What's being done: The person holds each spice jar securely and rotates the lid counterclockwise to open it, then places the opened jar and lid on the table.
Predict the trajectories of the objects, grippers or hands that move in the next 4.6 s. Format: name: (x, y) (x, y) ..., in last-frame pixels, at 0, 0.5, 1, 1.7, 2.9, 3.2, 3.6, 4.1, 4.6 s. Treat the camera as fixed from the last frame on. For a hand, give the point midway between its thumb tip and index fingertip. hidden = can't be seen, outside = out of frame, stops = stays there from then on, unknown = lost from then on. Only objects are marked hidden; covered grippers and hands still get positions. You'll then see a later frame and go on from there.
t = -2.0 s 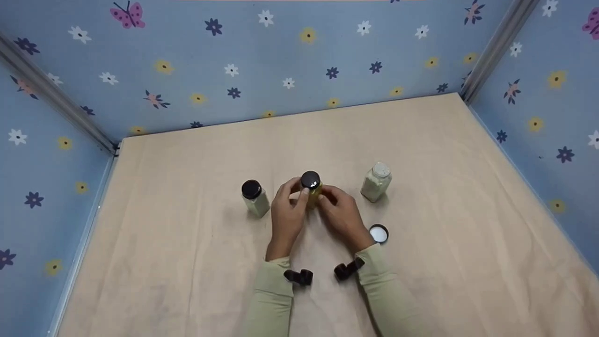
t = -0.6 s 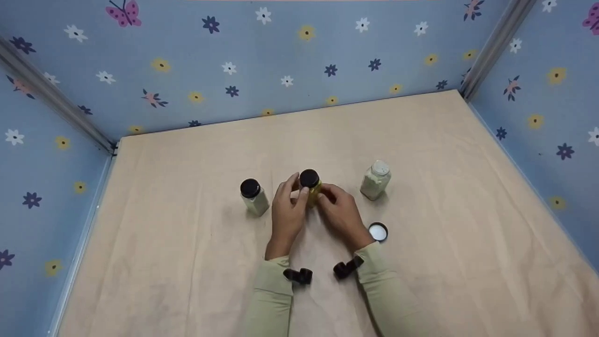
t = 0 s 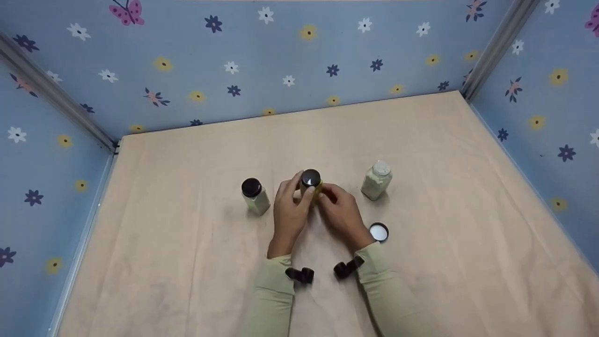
black screw-on jar lid: (311, 178) (311, 178) (310, 176) (302, 180) (293, 195) (295, 203) stops
left hand: (300, 175) (301, 175) (301, 174) (294, 178) (286, 193) (287, 200) (290, 204) stops

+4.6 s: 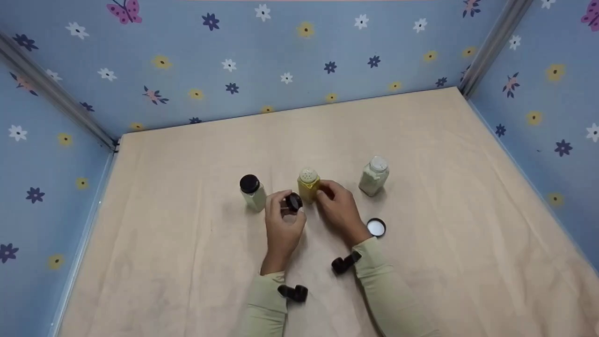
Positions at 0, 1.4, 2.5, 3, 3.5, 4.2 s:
black screw-on jar lid: (294, 201) (306, 207) (311, 210) (317, 214) (318, 217) (320, 218)
left hand: (290, 197) (302, 200) (305, 211) (308, 220) stops

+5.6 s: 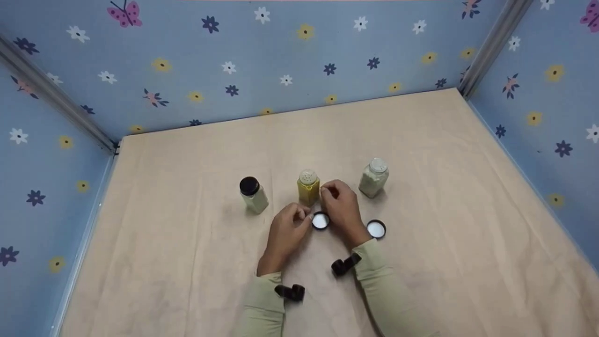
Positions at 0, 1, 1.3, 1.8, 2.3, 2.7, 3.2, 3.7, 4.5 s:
left hand: (300, 214) (267, 204) (256, 203) (238, 203) (235, 201) (235, 196) (237, 192) (243, 194) (242, 197)
right hand: (316, 186) (310, 196) (310, 197) (309, 197) (302, 201) (288, 206) (275, 202) (271, 198) (257, 187)

